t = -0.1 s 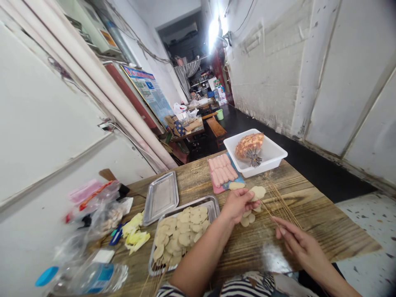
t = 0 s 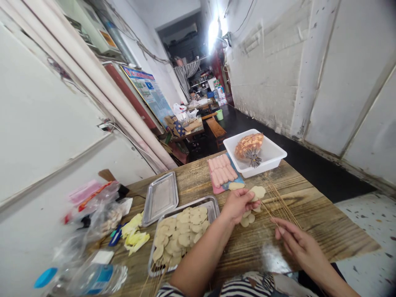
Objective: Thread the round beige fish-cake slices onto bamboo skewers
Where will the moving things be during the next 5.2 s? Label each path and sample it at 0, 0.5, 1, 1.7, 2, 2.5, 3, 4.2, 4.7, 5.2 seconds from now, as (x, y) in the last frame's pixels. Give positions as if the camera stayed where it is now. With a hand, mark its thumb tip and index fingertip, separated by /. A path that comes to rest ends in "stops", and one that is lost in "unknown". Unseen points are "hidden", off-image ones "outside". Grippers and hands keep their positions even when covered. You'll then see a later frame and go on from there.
bamboo skewer: (269, 213) (271, 213) (273, 211) (275, 211) (275, 212) (275, 212) (272, 218) (285, 225) (287, 227) (280, 227)
round beige fish-cake slice: (258, 193) (262, 194) (266, 196) (268, 198) (269, 199) (270, 197) (261, 194) (282, 212) (283, 216) (277, 218)
left hand: (257, 192)/(255, 194) (260, 193)/(259, 196) (264, 194)/(262, 196) (267, 196)/(266, 198) (269, 198)/(268, 200) (263, 191)/(268, 192) (260, 190)/(261, 192) (276, 207)/(273, 202) unknown
right hand: (279, 228)/(271, 219) (280, 227)/(272, 220) (281, 227)/(272, 208) (284, 226)/(272, 207) (282, 223)/(273, 216) (279, 216)/(272, 215) (278, 231)/(271, 224) (289, 230)/(279, 230) (295, 239)/(285, 235) (289, 239)/(280, 236)

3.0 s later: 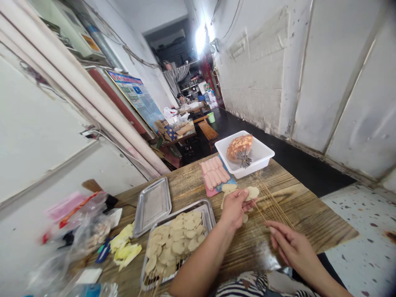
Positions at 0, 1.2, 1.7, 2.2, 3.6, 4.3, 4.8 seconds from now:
bamboo skewer: (262, 216) (275, 222) (277, 223) (270, 224) (261, 220) (261, 219) (259, 217)
round beige fish-cake slice: (251, 193) (271, 209) (272, 212) (267, 216) (260, 220) stops
left hand: (250, 190)/(251, 191) (265, 205)/(263, 200) unknown
right hand: (268, 228)/(262, 222) (278, 226)/(270, 226) (284, 234)/(275, 231) (278, 234)/(271, 233) (273, 238)/(264, 235) (273, 237)/(264, 233) (271, 235)/(263, 231)

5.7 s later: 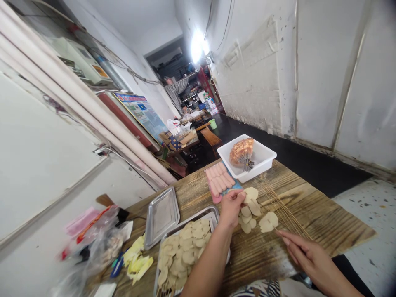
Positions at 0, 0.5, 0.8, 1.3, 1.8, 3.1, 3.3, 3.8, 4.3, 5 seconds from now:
bamboo skewer: (269, 221) (268, 219) (267, 220) (268, 221) (270, 212) (274, 216) (268, 222) (271, 222) (274, 216) (296, 216)
round beige fish-cake slice: (269, 222) (268, 219) (266, 219) (265, 216) (268, 205) (273, 215) (267, 222) (270, 220) (273, 214) (296, 214)
round beige fish-cake slice: (251, 195) (252, 194) (252, 194) (255, 198) (258, 194) (260, 190) (256, 197) (261, 200) (266, 201) (287, 202)
left hand: (247, 193)/(246, 191) (243, 190)/(246, 190) (245, 191)/(248, 191) (253, 195)/(253, 197) (258, 200)/(262, 200) (252, 196)/(260, 196) (250, 190)/(253, 191) (257, 194)/(259, 196) (257, 192)/(260, 191) (252, 199)/(253, 198)
right hand: (284, 241)/(273, 235) (282, 238)/(274, 232) (280, 239)/(272, 233) (277, 235)/(270, 231) (275, 223)/(269, 220) (279, 232)/(272, 230) (275, 239)/(269, 238) (277, 235)/(272, 236) (283, 228)/(277, 228) (304, 232)/(298, 231)

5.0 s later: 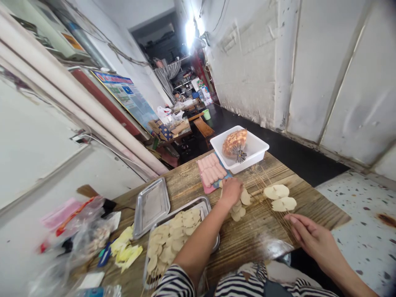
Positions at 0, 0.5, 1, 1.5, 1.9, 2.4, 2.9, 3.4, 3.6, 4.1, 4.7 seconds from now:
bamboo skewer: (284, 205) (270, 216) (263, 221) (264, 221) (263, 221) (263, 220) (263, 220) (262, 217) (262, 216) stops
round beige fish-cake slice: (284, 204) (270, 216) (264, 222) (265, 222) (264, 222) (264, 222) (263, 221) (263, 218) (263, 218) stops
round beige fish-cake slice: (276, 192) (261, 204) (255, 209) (256, 209) (255, 210) (255, 209) (255, 208) stops
left hand: (243, 189)/(244, 189) (235, 183)/(232, 181) (231, 182)/(228, 180) (232, 182)/(229, 180) (232, 182)/(229, 181) (232, 182)/(229, 180) (234, 181)/(229, 181) (234, 182)/(229, 181) (234, 182)/(230, 181) (238, 181)/(233, 181) (238, 181)/(234, 181)
right hand: (290, 219)/(284, 218) (278, 231)/(271, 231) (273, 236)/(267, 238) (273, 234)/(267, 238) (273, 235)/(266, 236) (272, 236)/(265, 237) (271, 234)/(265, 235) (272, 232)/(265, 231) (272, 231)/(264, 229) (273, 229)/(264, 228) (275, 230)/(264, 227)

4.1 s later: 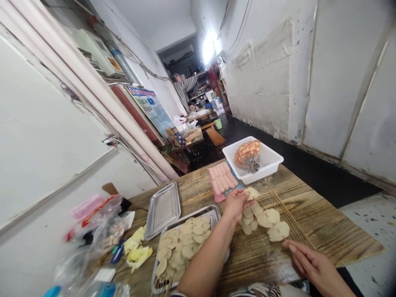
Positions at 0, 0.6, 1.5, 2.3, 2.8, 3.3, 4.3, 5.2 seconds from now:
bamboo skewer: (277, 230) (279, 231) (269, 226) (272, 220) (275, 225) (275, 226) (300, 225) (301, 228)
round beige fish-cake slice: (278, 232) (280, 233) (270, 227) (272, 221) (275, 225) (275, 227) (301, 225) (301, 228)
round beige fish-cake slice: (269, 218) (269, 219) (261, 214) (264, 208) (264, 212) (266, 213) (290, 211) (291, 214)
round beige fish-cake slice: (251, 194) (252, 193) (252, 194) (257, 197) (258, 200) (262, 200) (281, 199) (282, 202)
left hand: (251, 191)/(246, 191) (251, 191)/(247, 191) (248, 189)/(250, 191) (258, 200)/(258, 198) (256, 202)/(258, 197) (261, 200)/(264, 201) (254, 201)/(252, 198) (248, 200)/(251, 200)
right hand: (289, 247)/(278, 246) (291, 249)/(278, 244) (280, 243)/(270, 237) (283, 236)/(274, 233) (286, 242)/(275, 236) (286, 243)/(276, 238) (311, 245)/(304, 239) (312, 247)/(304, 242)

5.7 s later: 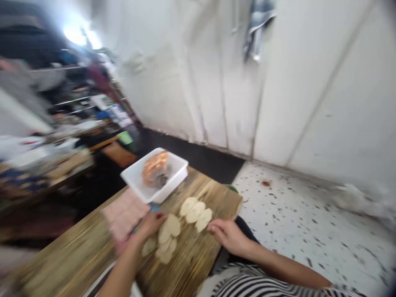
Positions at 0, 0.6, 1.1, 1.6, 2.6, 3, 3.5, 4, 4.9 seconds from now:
bamboo skewer: (204, 219) (203, 218) (191, 235) (187, 240) (186, 238) (186, 239) (186, 241) (184, 240) (186, 236)
round beige fish-cake slice: (204, 219) (204, 219) (193, 236) (189, 242) (188, 241) (187, 241) (187, 242) (186, 242) (188, 238)
round beige fish-cake slice: (196, 212) (196, 211) (182, 230) (178, 236) (178, 233) (177, 234) (176, 236) (175, 234) (178, 231)
round beige fish-cake slice: (188, 206) (188, 205) (173, 225) (168, 231) (168, 227) (167, 227) (166, 229) (165, 229) (168, 225)
round beige fish-cake slice: hidden hidden (155, 221) (147, 217) (145, 214) (147, 213) (143, 215) (146, 213) (147, 213)
left hand: (168, 217)/(167, 221) (166, 221)/(166, 219) (151, 217)/(145, 218) (146, 216)/(143, 213) (144, 213)/(140, 213) (146, 213)/(142, 213) (142, 213)/(137, 214) (145, 213)/(141, 213) (147, 212)/(143, 212)
right hand: (212, 227)/(208, 235) (212, 228)/(208, 228) (201, 244)/(197, 247) (197, 250)/(194, 254) (196, 251)/(192, 251) (196, 250)/(192, 252) (196, 252)/(193, 253) (194, 251)/(191, 253) (196, 249)/(192, 250)

